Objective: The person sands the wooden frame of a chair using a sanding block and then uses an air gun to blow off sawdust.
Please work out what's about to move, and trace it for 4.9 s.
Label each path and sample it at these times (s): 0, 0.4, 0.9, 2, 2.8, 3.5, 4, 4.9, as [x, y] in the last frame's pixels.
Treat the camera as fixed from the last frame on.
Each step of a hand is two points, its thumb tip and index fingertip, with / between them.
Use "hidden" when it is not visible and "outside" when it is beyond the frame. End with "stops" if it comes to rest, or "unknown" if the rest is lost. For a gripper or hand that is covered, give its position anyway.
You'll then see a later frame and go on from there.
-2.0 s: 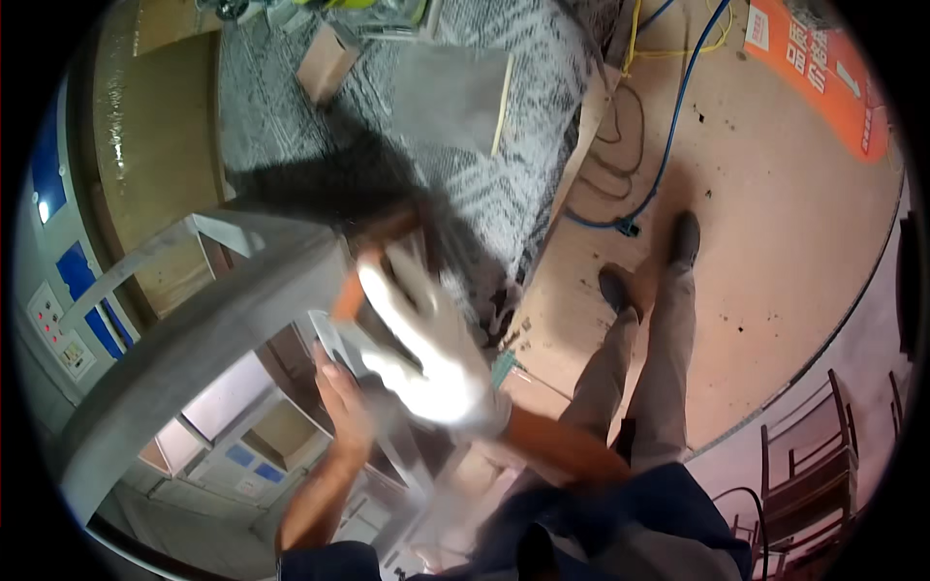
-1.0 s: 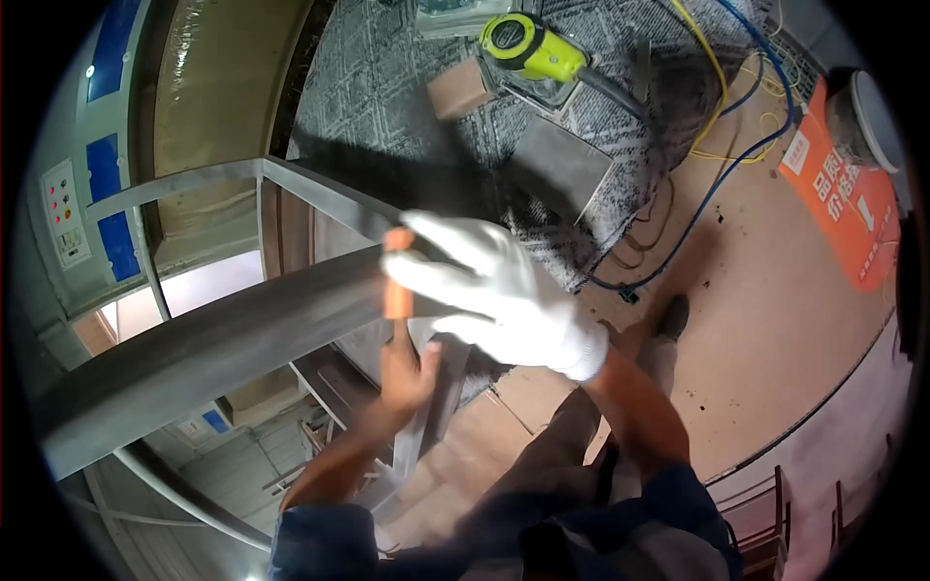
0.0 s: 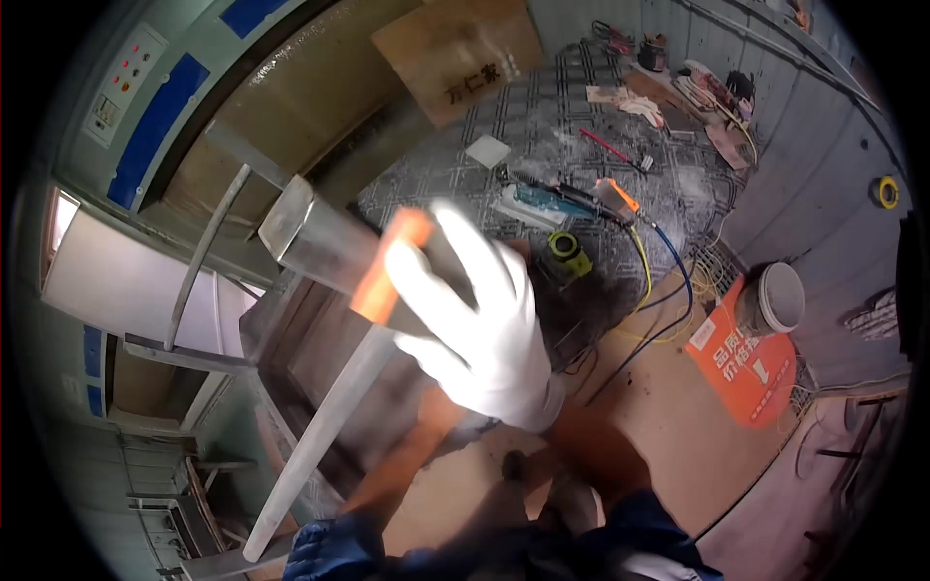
orange-edged sanding block: [414, 273] [362, 245] [467, 320] [419, 305] [477, 339] [507, 345] [481, 338] [352, 270]
left hand: [470, 388]/[461, 371] [470, 400]/[462, 380] [469, 389]/[459, 367] [454, 388]/[445, 374] [451, 376]/[441, 369] [440, 380]/[430, 376] [444, 390]/[435, 383] [454, 383]/[444, 375]
right hand: [407, 332]/[389, 258] [366, 311]/[336, 236] [434, 350]/[446, 305] [398, 347]/[433, 291] [469, 352]/[505, 333] [483, 369]/[502, 330] [467, 341]/[464, 327] [409, 308]/[389, 258]

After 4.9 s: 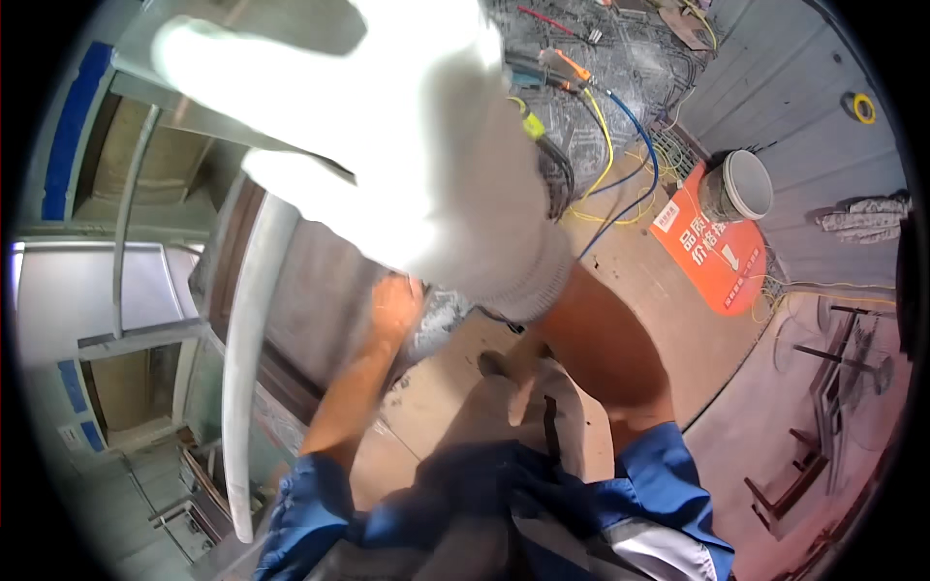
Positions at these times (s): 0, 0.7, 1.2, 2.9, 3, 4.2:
orange-edged sanding block: [254, 80] [459, 210] [445, 196] [444, 269] [433, 280] [562, 75]
left hand: [418, 272]/[407, 265] [421, 263]/[408, 258] [424, 266]/[412, 256] [396, 251]/[384, 282] [396, 252]/[385, 282] [416, 303]/[392, 282]
right hand: [341, 133]/[304, 44] [454, 239]/[458, 200] [439, 221]/[434, 187] [437, 272]/[464, 241] [432, 285]/[459, 253] [595, 77]/[591, 63]

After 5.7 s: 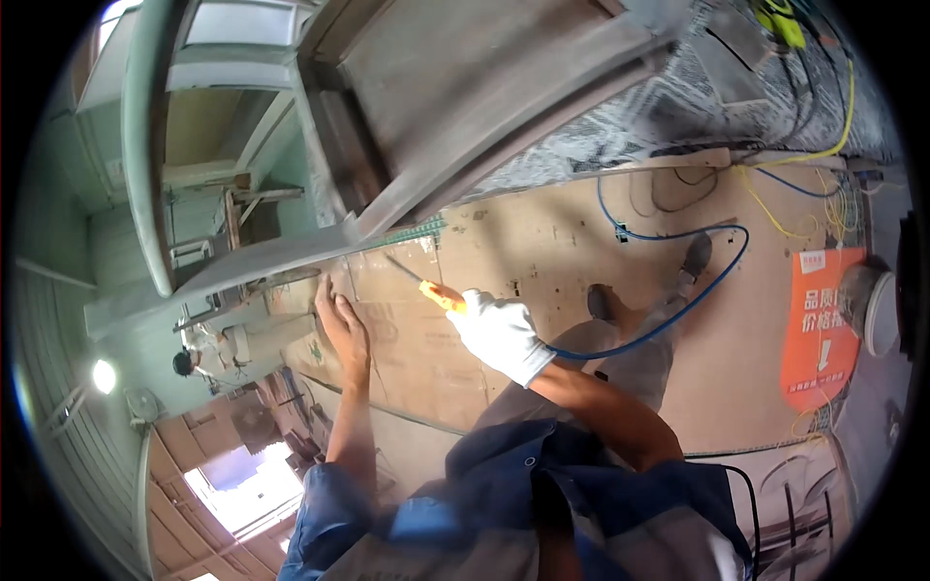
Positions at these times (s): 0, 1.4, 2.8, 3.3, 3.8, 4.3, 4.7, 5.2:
orange air gun: [442, 296] [483, 242] [766, 163] hidden hidden hidden hidden hidden
thin metal blade: [802, 92] [802, 92] [802, 92] [802, 92] [789, 96] [793, 83] [788, 64] hidden
left hand: [334, 293]/[326, 274] [140, 308]/[152, 305] [604, 93]/[565, 69] [590, 101]/[550, 74] [579, 105]/[558, 73] [576, 105]/[553, 75] [573, 105]/[553, 82] [566, 128]/[553, 101]
right hand: [451, 317]/[474, 310] [475, 305]/[530, 277] [798, 188]/[795, 165] unknown

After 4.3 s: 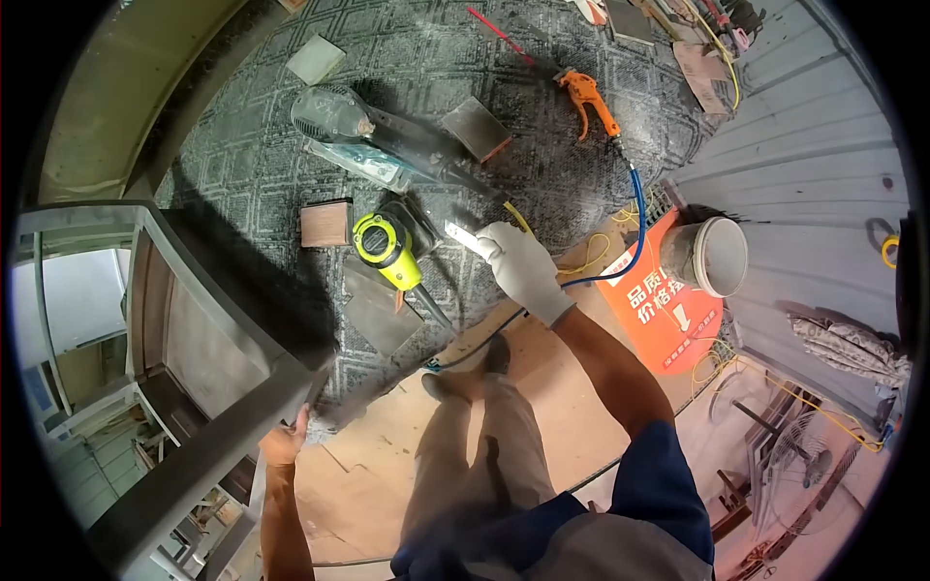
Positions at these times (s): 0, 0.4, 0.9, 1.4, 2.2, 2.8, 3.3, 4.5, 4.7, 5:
thin metal blade: [468, 240] [459, 217] [545, 139] [545, 139] hidden hidden hidden hidden hidden hidden
thin metal blade: hidden hidden hidden hidden [382, 475] [385, 481] [384, 460] [329, 425] stops
left hand: [305, 407]/[282, 392] [304, 408]/[285, 395] [310, 421]/[293, 408] [308, 419]/[300, 405] [333, 478]/[303, 468] [376, 489]/[364, 481] [364, 476]/[361, 474] [345, 443]/[293, 464] stops
right hand: [485, 240]/[485, 241] [476, 238]/[474, 238] [555, 69]/[556, 54] [559, 33]/[560, 32] [398, 474]/[388, 463] [396, 471]/[376, 466] [394, 462]/[386, 460] [356, 418]/[339, 434] [354, 416]/[337, 433] [356, 413]/[345, 430]

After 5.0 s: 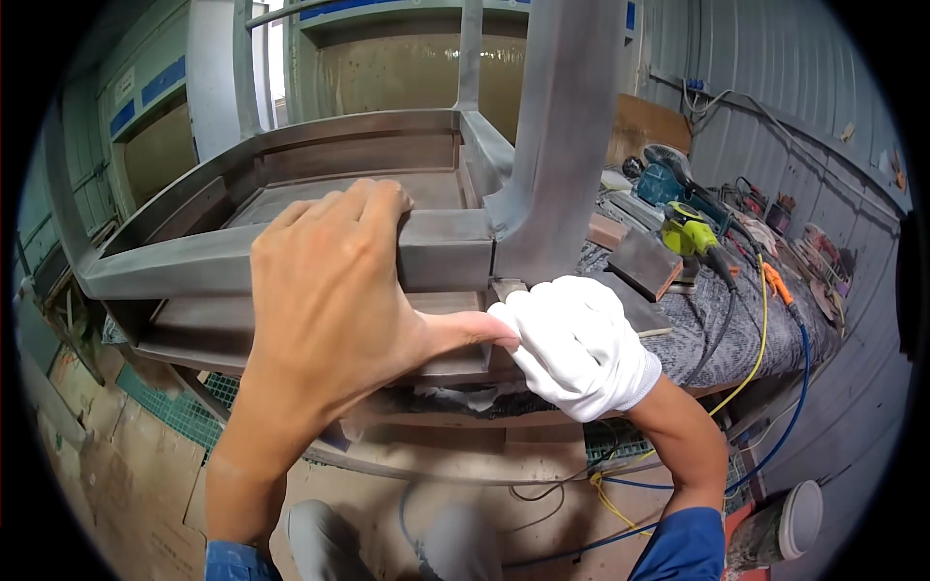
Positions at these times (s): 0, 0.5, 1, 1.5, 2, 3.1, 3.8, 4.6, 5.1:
orange-edged sanding block: [717, 257] [717, 257] [717, 257] [717, 257] [717, 257] [717, 257] [717, 257] [717, 257] [735, 268]
thin metal blade: [509, 292] [513, 290] [509, 302] [512, 288] [511, 289] [513, 287] [648, 392] [747, 295] hidden
left hand: [490, 334]/[390, 223] [495, 335]/[391, 222] [489, 332]/[393, 220] [492, 327]/[392, 219] [494, 331]/[393, 223] [488, 329]/[391, 221] [457, 271]/[375, 208] [462, 262]/[372, 206] [437, 212]/[392, 228]
right hand: [523, 349]/[510, 328] [530, 349]/[515, 317] [527, 356]/[514, 335] [519, 347]/[506, 313] [520, 346]/[506, 311] [523, 355]/[511, 324] [635, 437]/[633, 405] [763, 282]/[770, 280] [742, 248]/[747, 243]

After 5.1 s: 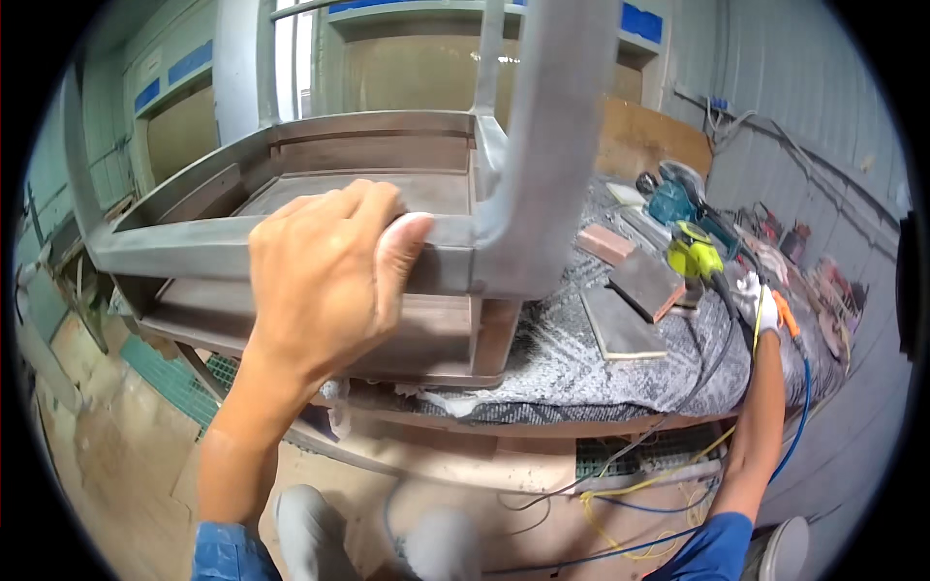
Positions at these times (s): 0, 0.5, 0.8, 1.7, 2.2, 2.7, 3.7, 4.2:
orange-edged sanding block: [741, 295] [603, 279] [584, 276] [557, 283] [502, 401] [524, 329] [375, 309] [377, 258]
left hand: [426, 219]/[382, 231] [424, 209]/[388, 223] [364, 178]/[318, 225] [353, 188]/[313, 236] [349, 183]/[318, 226] [348, 188]/[312, 235] [286, 179]/[270, 218] [200, 176]/[213, 204]
right hand: [750, 275]/[755, 270] [563, 349]/[648, 310] [508, 303]/[601, 299] [491, 313]/[554, 274] [476, 391]/[526, 369] [467, 352]/[514, 310] [362, 353]/[398, 291] [342, 341]/[398, 273]

